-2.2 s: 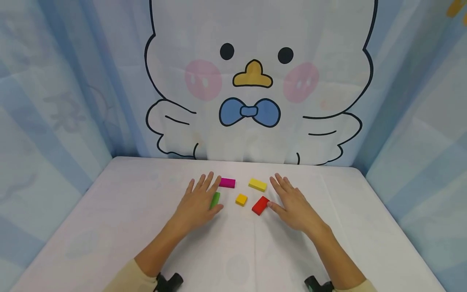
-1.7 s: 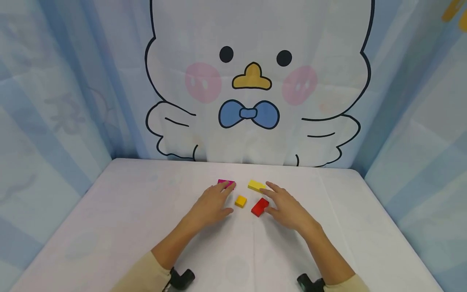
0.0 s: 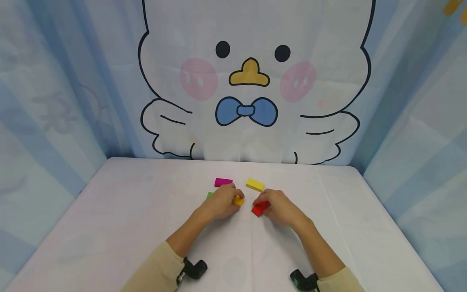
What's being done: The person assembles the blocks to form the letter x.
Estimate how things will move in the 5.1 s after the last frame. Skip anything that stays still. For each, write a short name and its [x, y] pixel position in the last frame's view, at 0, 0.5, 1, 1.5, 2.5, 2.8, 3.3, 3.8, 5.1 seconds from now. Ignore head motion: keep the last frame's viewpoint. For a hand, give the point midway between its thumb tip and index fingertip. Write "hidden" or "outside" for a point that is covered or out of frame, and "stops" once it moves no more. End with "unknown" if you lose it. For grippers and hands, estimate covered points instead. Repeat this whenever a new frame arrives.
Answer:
small yellow square block: [239, 200] [239, 203] [241, 210] stops
red rectangular block: [260, 208] [261, 209] [261, 209] [263, 210] [264, 211] [265, 213] [265, 216] [263, 221] [262, 223]
left hand: [244, 203] [244, 206] [246, 210] [249, 213] [242, 222] [241, 225] [239, 231] stops
right hand: [261, 208] [260, 209] [261, 208] [264, 208] [264, 210] [265, 212] [265, 216] [263, 221] [264, 223]

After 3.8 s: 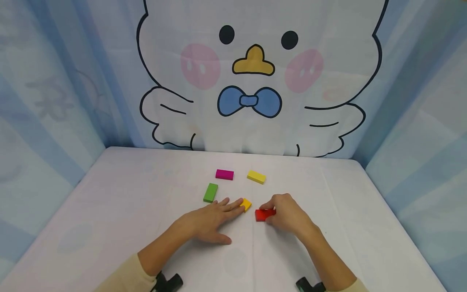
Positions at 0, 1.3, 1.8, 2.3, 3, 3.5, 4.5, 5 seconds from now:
red rectangular block: [265, 215] [264, 217] [260, 217] [257, 217] stops
right hand: [264, 214] [266, 217] [261, 217] [259, 217] [257, 217] [257, 216] [254, 211] [253, 212]

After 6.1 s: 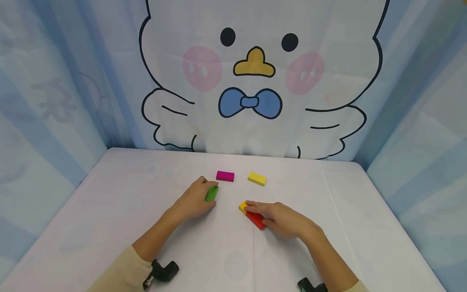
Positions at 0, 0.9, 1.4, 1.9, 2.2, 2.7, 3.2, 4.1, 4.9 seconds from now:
green rectangular block: [212, 193] [213, 195] [214, 196] [219, 202] [222, 207] [227, 214] [230, 217] [233, 217] [234, 218]
left hand: [218, 193] [216, 194] [217, 194] [222, 201] [227, 207] [233, 214] [236, 218] stops

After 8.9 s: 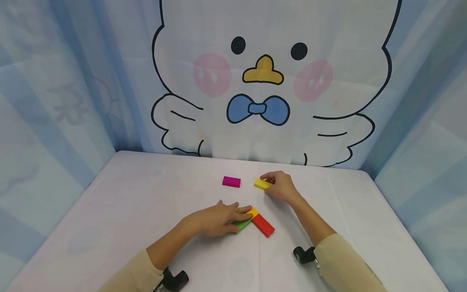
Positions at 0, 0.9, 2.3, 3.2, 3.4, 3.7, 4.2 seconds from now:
long yellow rectangular block: [263, 185] [267, 186] [265, 195] [265, 203] stops
right hand: [265, 184] [268, 184] [266, 193] [264, 201] stops

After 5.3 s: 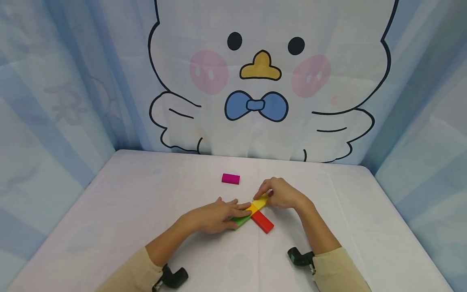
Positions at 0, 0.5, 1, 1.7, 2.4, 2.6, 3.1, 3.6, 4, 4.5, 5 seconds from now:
right hand: [261, 200] [260, 200] [260, 197] [261, 196] [261, 211] [262, 212] [260, 216] stops

